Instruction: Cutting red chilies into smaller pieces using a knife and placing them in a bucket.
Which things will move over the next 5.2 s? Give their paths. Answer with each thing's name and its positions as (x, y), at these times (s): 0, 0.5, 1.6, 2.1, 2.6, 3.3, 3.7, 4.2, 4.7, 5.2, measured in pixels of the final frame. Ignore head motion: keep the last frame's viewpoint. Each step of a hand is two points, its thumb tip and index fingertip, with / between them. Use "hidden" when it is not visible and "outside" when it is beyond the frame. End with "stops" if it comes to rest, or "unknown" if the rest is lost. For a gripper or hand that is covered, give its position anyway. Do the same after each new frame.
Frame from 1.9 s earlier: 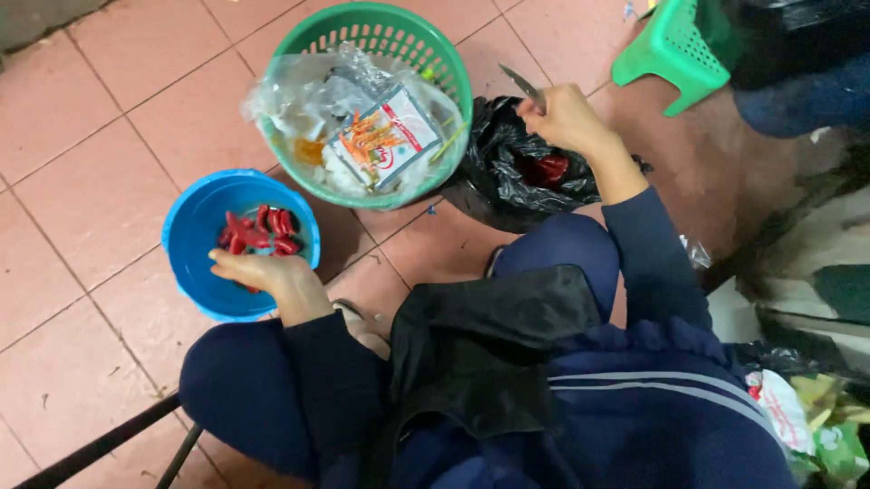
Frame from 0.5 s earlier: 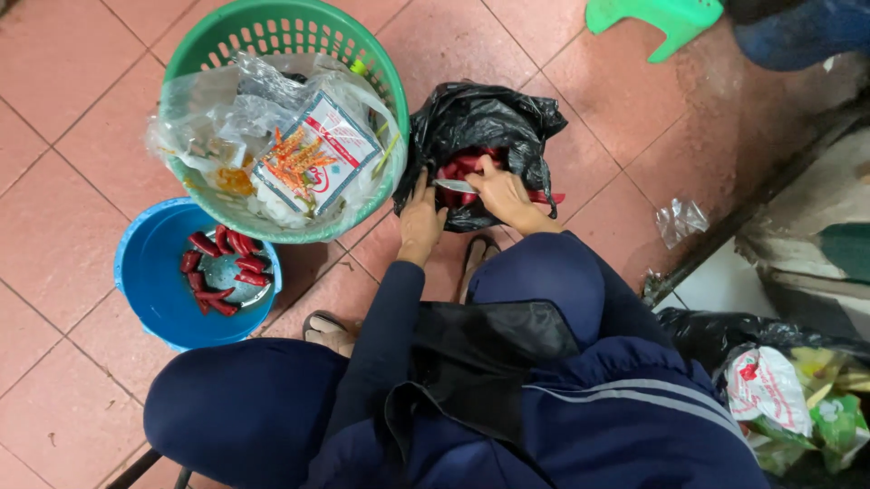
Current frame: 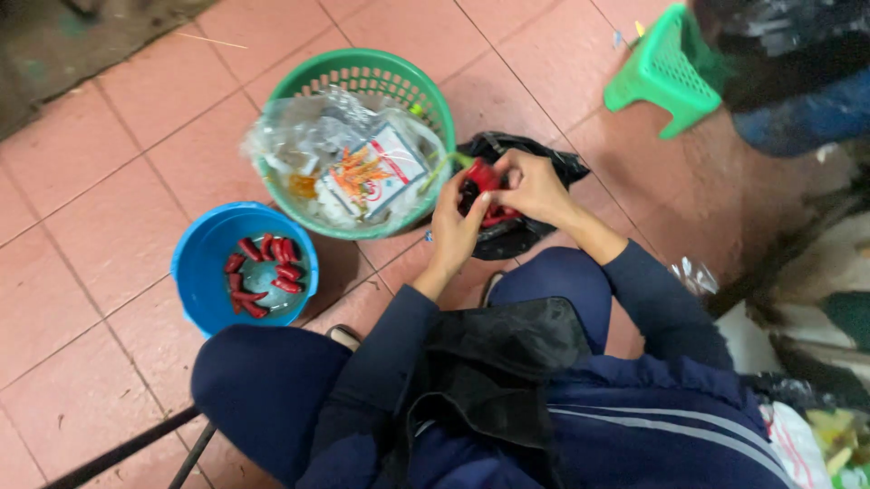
red-handled knife: (489, 198) (384, 150) (387, 173) (415, 170) (426, 149) (388, 196) (392, 192) (400, 191) (394, 208) (400, 211)
red chili: (481, 178) (346, 179) (311, 171) (304, 168) (328, 176) (341, 192) (351, 200) (349, 199) (333, 201) (325, 209)
left hand: (490, 195)/(470, 171) (371, 183)/(348, 170) (329, 179)/(311, 161) (322, 181)/(302, 163) (345, 189)/(326, 170) (356, 197)/(331, 201) (363, 214)/(336, 200) (358, 207)/(324, 182) (357, 207)/(314, 179) (351, 219)/(295, 203)
right hand: (481, 205)/(496, 180) (341, 171)/(347, 162) (362, 180)/(373, 173) (383, 168)/(385, 164) (403, 144)/(395, 145) (367, 205)/(347, 182) (374, 201)/(362, 190) (369, 205)/(369, 189) (365, 206)/(353, 198) (360, 217)/(333, 202)

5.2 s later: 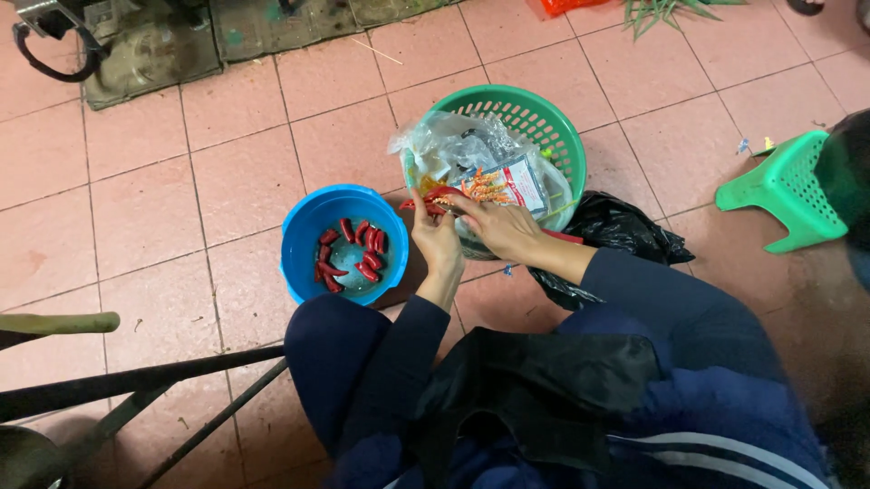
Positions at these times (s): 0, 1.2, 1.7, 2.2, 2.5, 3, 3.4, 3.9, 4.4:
red-handled knife: (506, 221) (504, 212) (502, 228) (499, 219) (525, 201) (530, 199) (508, 224) (476, 232) (621, 239)
red chili: (435, 201) (442, 203) (437, 208) (446, 205) (430, 199) (471, 191) (472, 201) (438, 224) (373, 247)
left hand: (450, 218)/(407, 189) (431, 191)/(430, 190) (419, 195)/(422, 203) (432, 194)/(432, 201) (411, 193)/(410, 200) (466, 197)/(457, 188) (477, 204)/(475, 208) (415, 207)/(437, 205) (347, 223)/(350, 224)
right hand: (470, 216)/(448, 196) (478, 216)/(457, 191) (474, 216)/(452, 194) (473, 196)/(461, 181) (502, 169)/(493, 157) (499, 187)/(492, 157) (492, 213)/(484, 186) (469, 252)/(440, 204) (608, 253)/(601, 249)

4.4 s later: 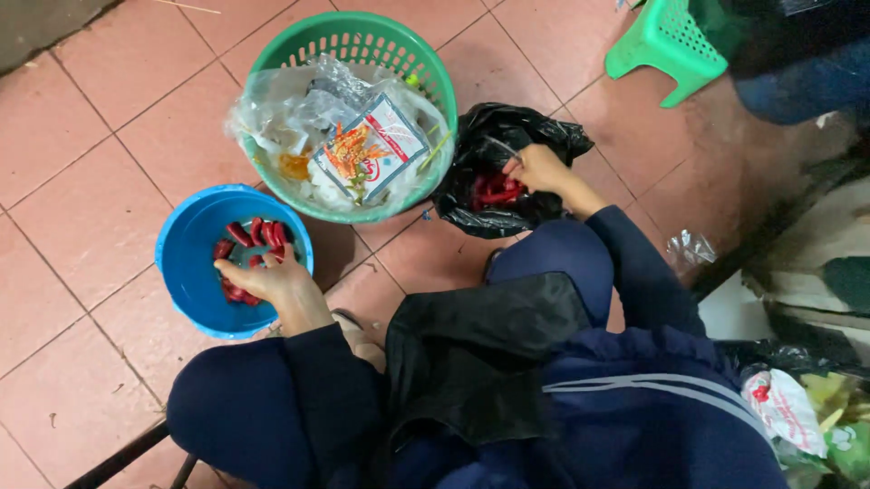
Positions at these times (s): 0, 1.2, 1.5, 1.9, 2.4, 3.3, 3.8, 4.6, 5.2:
red-handled knife: (522, 159) (383, 168) (385, 173) (395, 182) (395, 194) (416, 183) (412, 164) (402, 191) (409, 198)
red chili: hidden (351, 208) (355, 213) (331, 201) (331, 202) (317, 198) (329, 183) (345, 198) (343, 210)
left hand: (218, 253)/(228, 248) (382, 214)/(348, 192) (378, 218)/(356, 197) (344, 201)/(322, 183) (342, 201)/(324, 186) (326, 196)/(309, 181) (335, 202)/(314, 202) (348, 208)/(345, 196) (337, 205)/(332, 201)
right hand: (514, 178)/(507, 176) (356, 195)/(358, 185) (357, 184)/(361, 189) (357, 174)/(354, 163) (353, 199)/(356, 189) (384, 194)/(385, 183) (368, 166)/(373, 153) (363, 197)/(348, 183) (369, 205)/(345, 189)

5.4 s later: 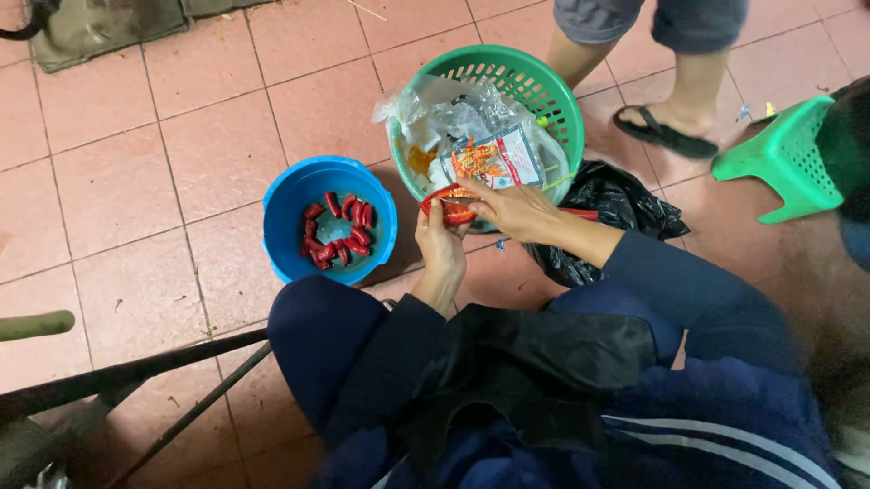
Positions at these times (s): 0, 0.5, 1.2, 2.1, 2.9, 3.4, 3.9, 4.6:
red-handled knife: (517, 206) (523, 198) (518, 197) (517, 201) (588, 256) (660, 208) (532, 179) (516, 162)
red chili: (450, 204) (447, 196) (457, 195) (458, 195) (365, 213) hidden hidden hidden
red chili: hidden hidden hidden hidden hidden (605, 189) (484, 184) (448, 170)
left hand: (431, 199)/(435, 195) (426, 197)/(429, 192) (453, 194)/(448, 182) (438, 188)/(437, 189) (355, 196)/(333, 206) (504, 209)/(510, 189) (491, 198)/(485, 175) (465, 185)/(454, 160)
right hand: (480, 199)/(462, 180) (489, 171)/(473, 161) (493, 186)/(481, 156) (474, 202)/(475, 173) (580, 260)/(585, 256) (613, 225)/(625, 198) (487, 171)/(497, 177) (496, 160)/(505, 157)

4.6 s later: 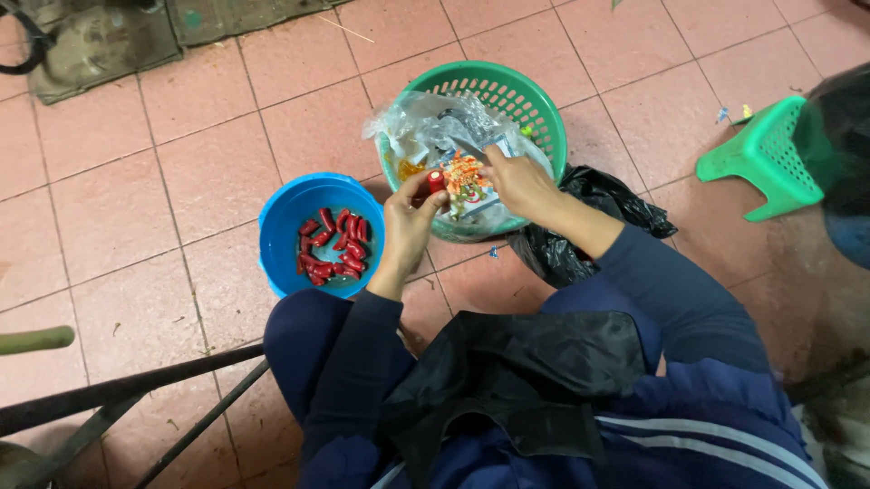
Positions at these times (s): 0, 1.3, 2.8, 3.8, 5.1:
red-handled knife: (503, 173) (524, 201) (497, 198) (495, 202) (486, 207)
red chili: (436, 182) (429, 178) (436, 185) (421, 186) (426, 199)
left hand: (453, 197)/(442, 172) (444, 185)/(439, 171) (435, 192)/(417, 164) (422, 185)/(409, 176) (406, 194)/(404, 195)
right hand: (484, 171)/(492, 168) (485, 193)/(488, 191) (466, 207)/(471, 194) (468, 191)/(449, 179) (457, 179)/(442, 166)

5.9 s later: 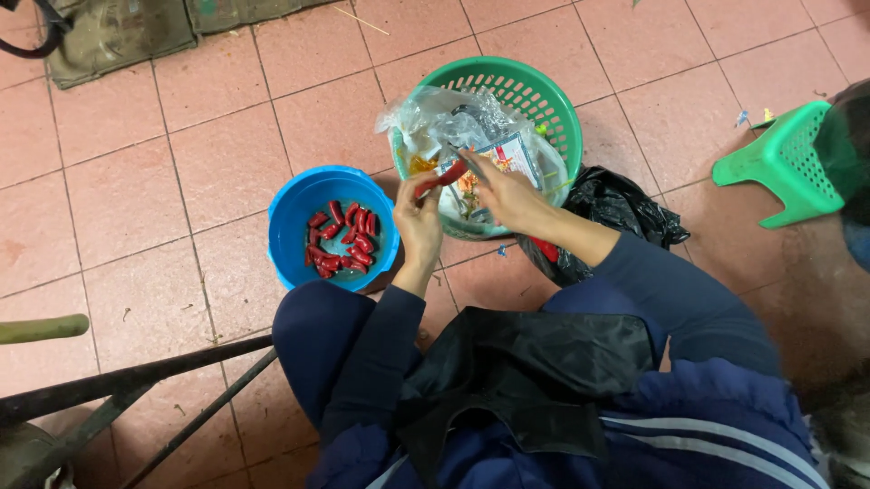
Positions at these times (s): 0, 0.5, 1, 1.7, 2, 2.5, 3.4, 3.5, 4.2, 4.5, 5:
red-handled knife: (500, 197) (492, 198) (600, 162) (642, 222) (627, 235) (647, 223) (506, 147) (512, 153) (495, 182) (499, 182) (518, 178)
red chili: (443, 178) (461, 208) (398, 208) hidden hidden hidden hidden hidden hidden hidden hidden
red chili: hidden hidden hidden hidden hidden (632, 216) (451, 172) (450, 169) (438, 164) (428, 155) (429, 157)
left hand: (443, 186)/(437, 176) (468, 201)/(472, 201) (385, 194)/(381, 193) (572, 237)/(567, 239) (533, 248)/(538, 228) (576, 249)/(581, 237) (470, 186)/(463, 162) (467, 185)/(457, 156) (457, 169)/(448, 158) (448, 162)/(437, 146) (451, 163)/(437, 147)
right hand: (479, 187)/(466, 151) (468, 169)/(469, 177) (571, 168)/(561, 150) (632, 222)/(632, 204) (610, 230)/(619, 228) (615, 226)/(620, 214) (478, 154)/(479, 154) (485, 156)/(485, 139) (464, 175)/(462, 163) (474, 169)/(480, 166) (483, 170)/(489, 169)

